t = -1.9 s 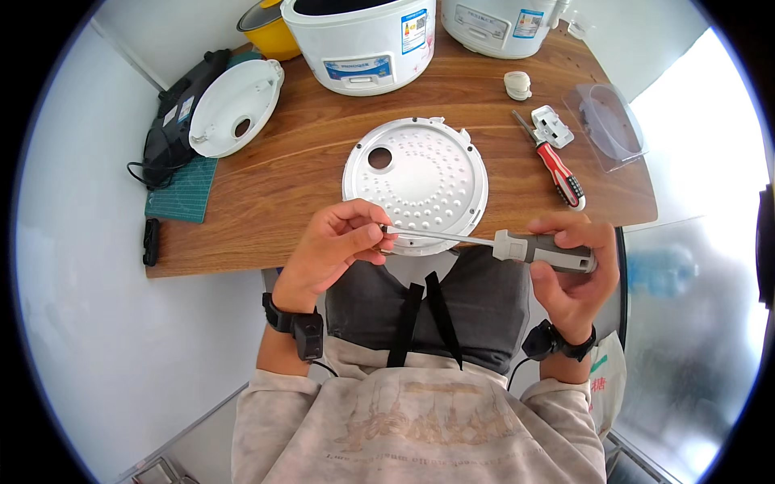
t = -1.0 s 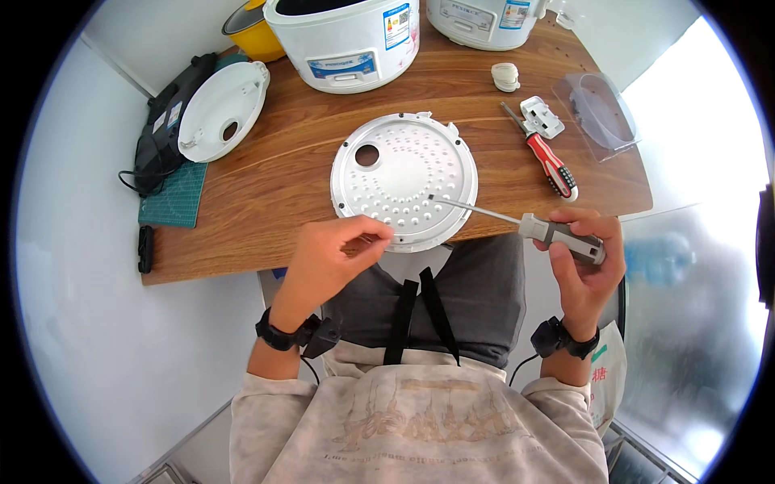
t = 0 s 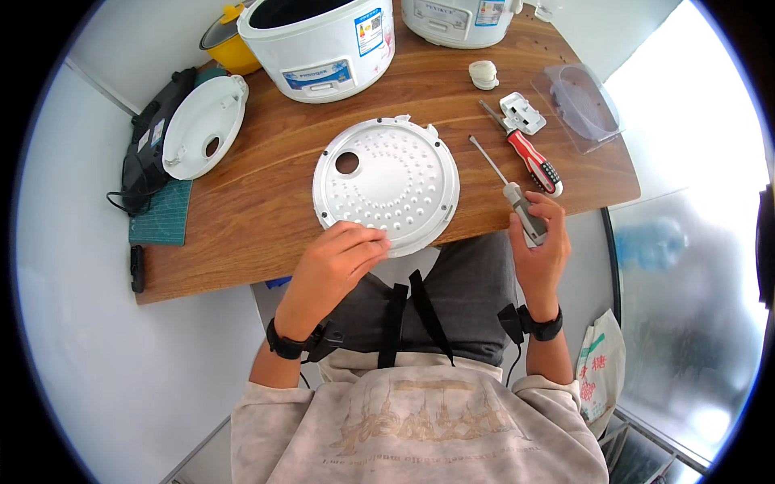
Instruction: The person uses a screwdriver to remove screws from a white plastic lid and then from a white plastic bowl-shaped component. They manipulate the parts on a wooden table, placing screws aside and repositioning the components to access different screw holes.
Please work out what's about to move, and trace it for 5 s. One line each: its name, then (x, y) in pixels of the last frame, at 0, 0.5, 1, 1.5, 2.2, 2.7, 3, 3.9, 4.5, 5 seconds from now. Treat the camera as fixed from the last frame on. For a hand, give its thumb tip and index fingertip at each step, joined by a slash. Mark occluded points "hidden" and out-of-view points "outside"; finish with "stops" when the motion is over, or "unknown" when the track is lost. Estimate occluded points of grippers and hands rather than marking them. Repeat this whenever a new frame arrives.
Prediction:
round dimpled metal lid plate: (386, 186) (322, 175) (335, 164) stops
grey-handled screwdriver: (513, 194) (480, 165) (382, 128) stops
red stars-and-stripes screwdriver: (526, 151) (526, 151) (526, 151) (523, 149) (482, 140) (397, 160) (390, 159) (396, 163) (412, 163) (402, 163)
left hand: (382, 259)/(386, 246) (350, 230)/(351, 217) (376, 198)/(379, 193) (379, 190)/(381, 186) (379, 197)/(385, 197) stops
right hand: (516, 215)/(532, 208) (491, 186)/(497, 178) (522, 173)/(532, 160) (540, 183)/(555, 162) (533, 132)/(546, 111) (423, 166)/(440, 128) (416, 164)/(433, 126) (433, 168)/(438, 130) (457, 163)/(457, 123) (450, 163)/(450, 123)

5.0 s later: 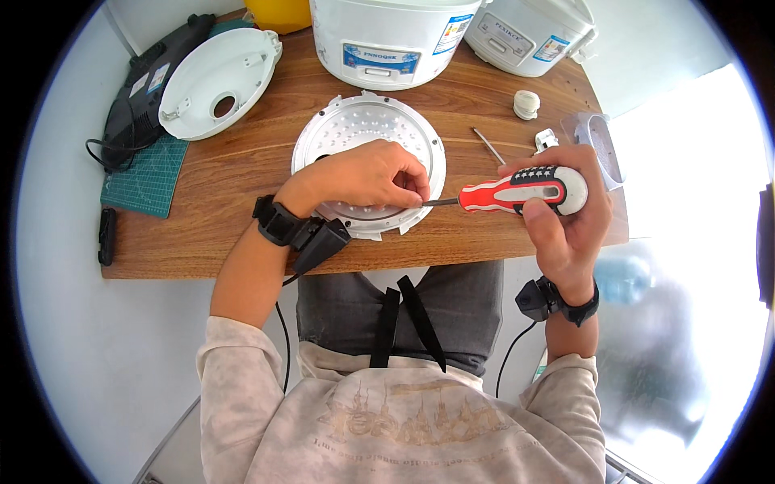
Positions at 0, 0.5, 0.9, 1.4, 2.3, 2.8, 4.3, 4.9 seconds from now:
red stars-and-stripes screwdriver: (505, 194) (495, 187) (487, 182) (477, 193) (479, 176) (468, 183) (470, 193) (468, 182)
right hand: (528, 199)/(537, 162) (493, 191)/(525, 151) (491, 199)/(512, 125) (475, 209)/(492, 163) (469, 184)/(501, 123) (479, 199)/(487, 125) (493, 189)/(487, 139) (465, 198)/(478, 133)

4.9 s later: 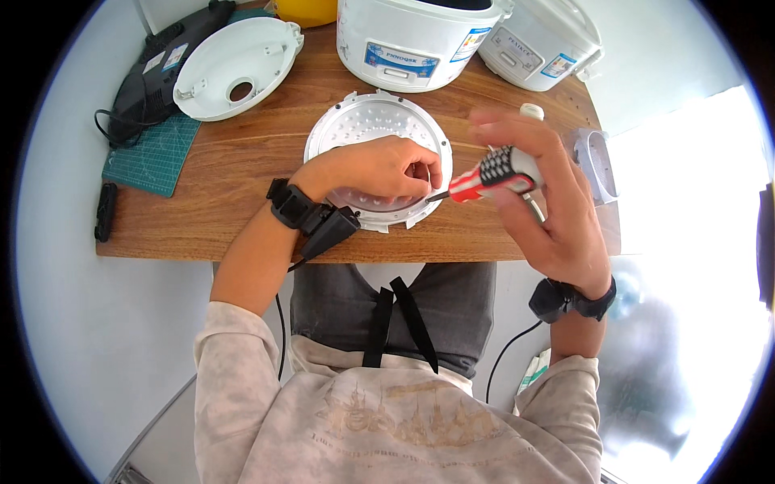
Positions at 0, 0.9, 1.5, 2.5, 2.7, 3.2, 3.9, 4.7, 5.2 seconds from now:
left hand: (430, 191)/(429, 188) (429, 193)/(428, 191) (426, 199)/(431, 188) (418, 215)/(430, 195) stops
right hand: (478, 192)/(495, 134) (480, 191)/(495, 138) (472, 193)/(496, 141) (499, 197)/(505, 150) (481, 182)/(514, 139) (506, 195)/(512, 148) (504, 199)/(504, 142) (487, 167)/(524, 150) (497, 208)/(502, 164)

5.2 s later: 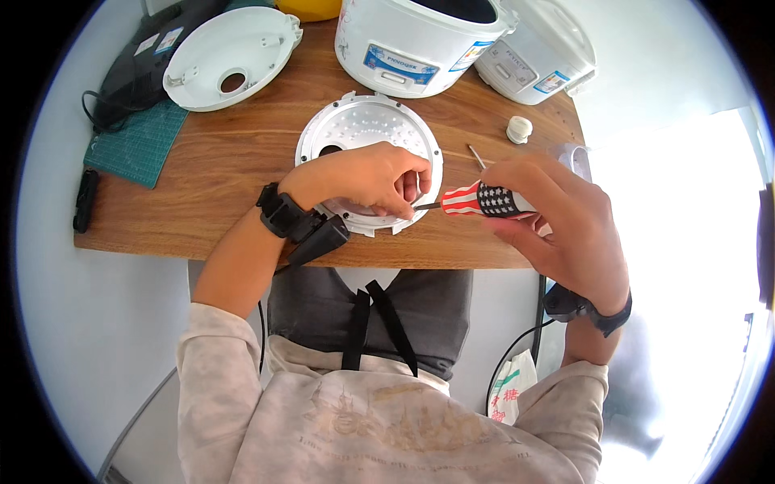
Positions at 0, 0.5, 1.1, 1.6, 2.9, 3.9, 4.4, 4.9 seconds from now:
round dimpled metal lid plate: (369, 163) (370, 161) (370, 156) (371, 160) (368, 164) (321, 137) (299, 127) (299, 127)
red stars-and-stripes screwdriver: (476, 200) (494, 206) (566, 258) (547, 240) (549, 228) stops
white bowl-shaped plastic lid: (231, 58) (231, 58) (231, 58) (231, 58) (229, 58) (215, 138) (420, 175) (424, 208)
small metal screw: hidden hidden hidden hidden hidden (221, 225) (413, 250) hidden
left hand: (407, 218)/(417, 197) (410, 218)/(415, 198) (400, 223)/(409, 205) (344, 231)/(358, 207) (197, 108)/(211, 109) (149, 225)/(177, 210) (345, 250)/(345, 232) (394, 325)/(389, 334)
right hand: (492, 219)/(501, 178) (488, 200)/(524, 175) (574, 267)/(579, 268) (543, 254)/(555, 252) (542, 266)/(551, 252) (369, 223)/(351, 186) (478, 242)/(481, 195) (490, 217)/(480, 179)

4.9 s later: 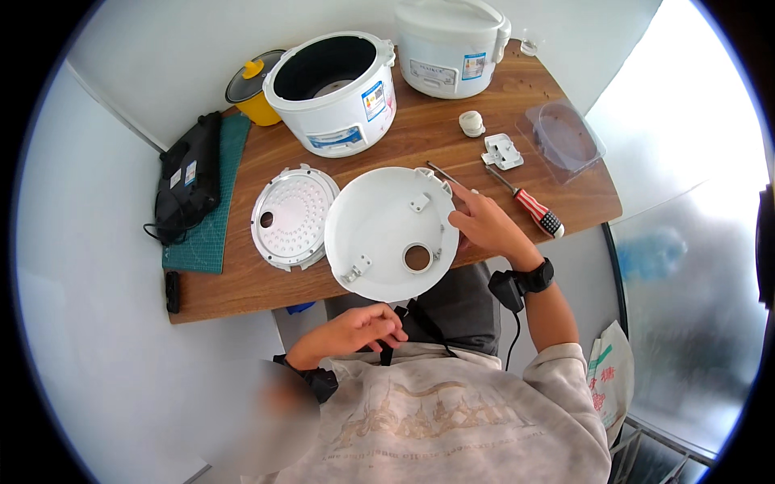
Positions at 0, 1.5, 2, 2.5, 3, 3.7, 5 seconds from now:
white bowl-shaped plastic lid: (391, 234) (414, 235) (415, 238) (417, 240) (416, 241) hidden (411, 239)
left hand: (392, 322)/(398, 329) (385, 195)/(395, 184) (391, 193)/(399, 182) stops
right hand: (453, 218)/(442, 188) (459, 205)/(451, 196) (431, 202)/(430, 202) (421, 199)/(423, 201) (421, 198)/(422, 197) (416, 198)/(419, 195) (541, 213)/(546, 203)

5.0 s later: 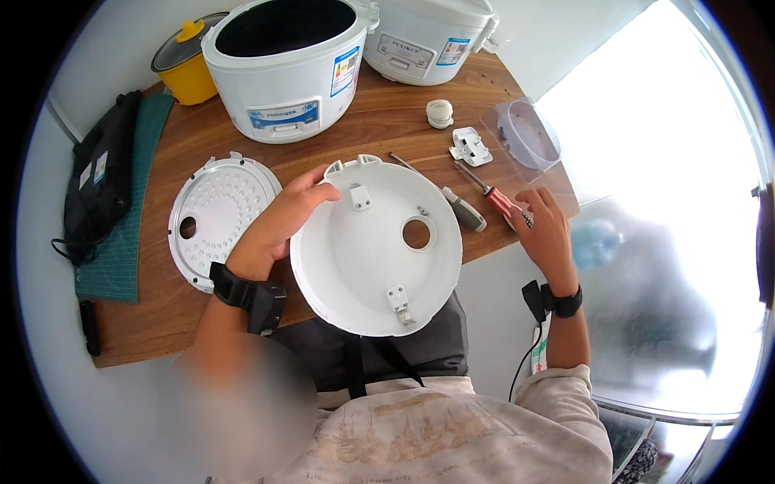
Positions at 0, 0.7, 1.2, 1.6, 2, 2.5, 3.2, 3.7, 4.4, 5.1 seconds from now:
grey-handled screwdriver: (449, 195) (465, 190) (453, 236) (452, 233) (448, 232) (443, 220) (473, 211) (459, 209) (454, 217) hidden
small metal screw: (366, 204) (361, 204) (362, 206) (358, 207) (356, 209) (351, 215) (330, 245) (326, 239) (341, 223) (357, 206)
left hand: (339, 194)/(342, 170) (338, 197)/(340, 176) (353, 199)/(350, 179) (355, 199)/(351, 179) (352, 195)/(349, 178) (354, 202)/(354, 181) (343, 194)/(348, 173) (340, 187)/(347, 172) (346, 172)/(345, 169) (348, 176)/(354, 175)
right hand: (513, 212)/(518, 202) (470, 210)/(478, 194) (460, 256)/(460, 224) (460, 253)/(457, 219) (459, 251)/(453, 220) (466, 237)/(445, 213) (480, 223)/(484, 201) (456, 212)/(464, 202) (345, 246)/(339, 241) (368, 201)/(365, 199)

